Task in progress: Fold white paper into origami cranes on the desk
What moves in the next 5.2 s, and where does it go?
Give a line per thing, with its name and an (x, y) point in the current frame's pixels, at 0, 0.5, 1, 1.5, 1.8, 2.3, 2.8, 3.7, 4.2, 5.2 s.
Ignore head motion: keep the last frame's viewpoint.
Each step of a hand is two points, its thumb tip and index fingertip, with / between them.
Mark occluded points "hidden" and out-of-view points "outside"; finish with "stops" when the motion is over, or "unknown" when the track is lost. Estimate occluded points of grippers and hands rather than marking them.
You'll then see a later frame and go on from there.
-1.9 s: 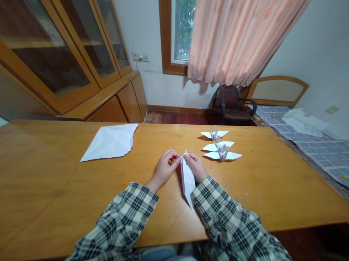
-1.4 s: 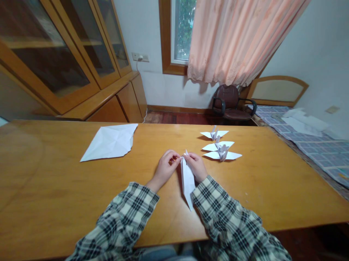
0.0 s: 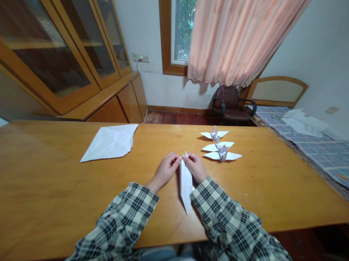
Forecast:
white paper origami crane: (186, 181) (185, 181) (179, 163) (182, 160) (179, 157) (175, 154) (174, 160) (180, 160) stops
left hand: (181, 158)/(180, 164) (184, 161)/(181, 167) (171, 151)/(172, 156) (178, 155)/(177, 160) (175, 153)/(173, 159) (169, 149)/(170, 155) (172, 150)/(173, 154) (178, 155)/(178, 156) (179, 156)/(177, 159) (182, 158)/(176, 159)
right hand: (182, 156)/(183, 161) (183, 156)/(184, 160) (177, 161)/(179, 163) (180, 158)/(182, 162) (180, 158)/(181, 161) (183, 157)/(181, 153) (179, 163)/(176, 156) (183, 157)/(184, 161) (183, 156)/(186, 161) (182, 157)/(183, 159)

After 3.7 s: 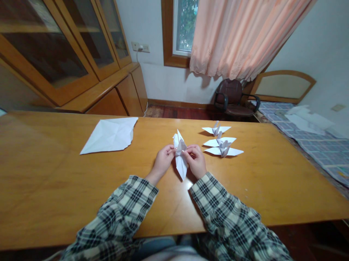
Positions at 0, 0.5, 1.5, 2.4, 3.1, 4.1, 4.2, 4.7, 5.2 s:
left hand: (178, 150)/(178, 151) (179, 151)/(178, 153) (182, 152)/(176, 154) (183, 153)/(178, 158) (182, 150)/(180, 154) (182, 152)/(180, 160) (183, 154)/(180, 163) (182, 152)/(184, 158) (181, 151)/(182, 150)
right hand: (183, 151)/(185, 155) (184, 150)/(186, 156) (182, 152)/(183, 153) (184, 150)/(187, 158) (182, 151)/(185, 156) (184, 151)/(180, 150) unknown

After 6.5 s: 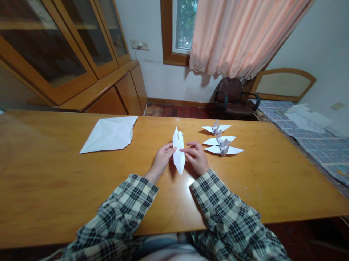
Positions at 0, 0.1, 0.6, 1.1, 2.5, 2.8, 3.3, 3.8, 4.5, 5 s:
white paper origami crane: (179, 151) (179, 149) (181, 143) (182, 143) (187, 148) (187, 148) (179, 142) stops
left hand: (178, 149)/(179, 145) (179, 149)/(179, 147) (181, 149)/(180, 150) (184, 154)/(182, 149) (187, 157)/(183, 157) (188, 156)/(183, 157) (181, 149)/(178, 151) (181, 149)/(177, 152) (178, 147)/(176, 153) (177, 145)/(179, 148)
right hand: (185, 152)/(180, 150) (185, 151)/(181, 150) (186, 149)/(186, 152) (185, 149)/(186, 153) (188, 147)/(188, 152) (189, 147)/(189, 152) (183, 150)/(183, 157) (181, 150)/(185, 160) (181, 154)/(185, 162) (181, 154)/(178, 156)

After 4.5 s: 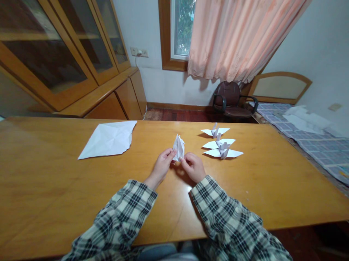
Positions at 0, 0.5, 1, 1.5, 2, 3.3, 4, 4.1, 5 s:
left hand: (177, 151)/(175, 157) (176, 150)/(178, 152) (175, 149)/(178, 149) (178, 150)/(176, 153) (183, 156)/(180, 154) (180, 153)/(179, 148) (181, 154)/(179, 148) (181, 154)/(180, 148) (182, 154)/(182, 154)
right hand: (180, 158)/(185, 167) (180, 158)/(177, 160) (179, 160)/(175, 158) (177, 161)/(176, 159) (183, 156)/(181, 154) (183, 154)/(182, 148) (182, 154)/(182, 151) (182, 154)/(183, 151) (182, 154)/(182, 155)

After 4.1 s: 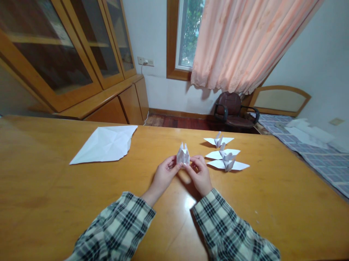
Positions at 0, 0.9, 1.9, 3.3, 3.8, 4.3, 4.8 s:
white paper origami crane: (183, 155) (183, 157) (190, 165) (184, 156) (184, 155) (184, 156) (182, 161)
left hand: (183, 164)/(181, 157) (184, 164)/(184, 164) (187, 172)/(189, 168) (185, 166)/(184, 162) (185, 166)/(184, 162) (185, 166)/(185, 163) (183, 164)/(183, 161)
right hand: (184, 164)/(185, 161) (184, 164)/(184, 164) (200, 155)/(199, 159) (188, 162)/(190, 162) (188, 163)/(187, 161) (191, 164)/(188, 164) (190, 167)/(186, 169)

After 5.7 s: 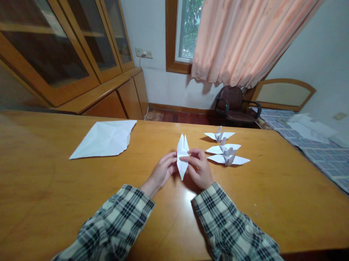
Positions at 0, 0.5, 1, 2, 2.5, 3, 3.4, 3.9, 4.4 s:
left hand: (180, 159)/(182, 155) (180, 155)/(180, 156) (183, 158)/(183, 158) (185, 159)/(181, 164) (185, 160)/(181, 166) (183, 157)/(179, 164) (185, 159)/(182, 161) stops
right hand: (188, 163)/(180, 159) (191, 157)/(189, 155) (185, 157)/(185, 164) (185, 157)/(187, 163) (184, 158)/(186, 163) (187, 155)/(187, 164) (187, 156)/(187, 165) (185, 157)/(185, 163) (186, 157)/(189, 167)

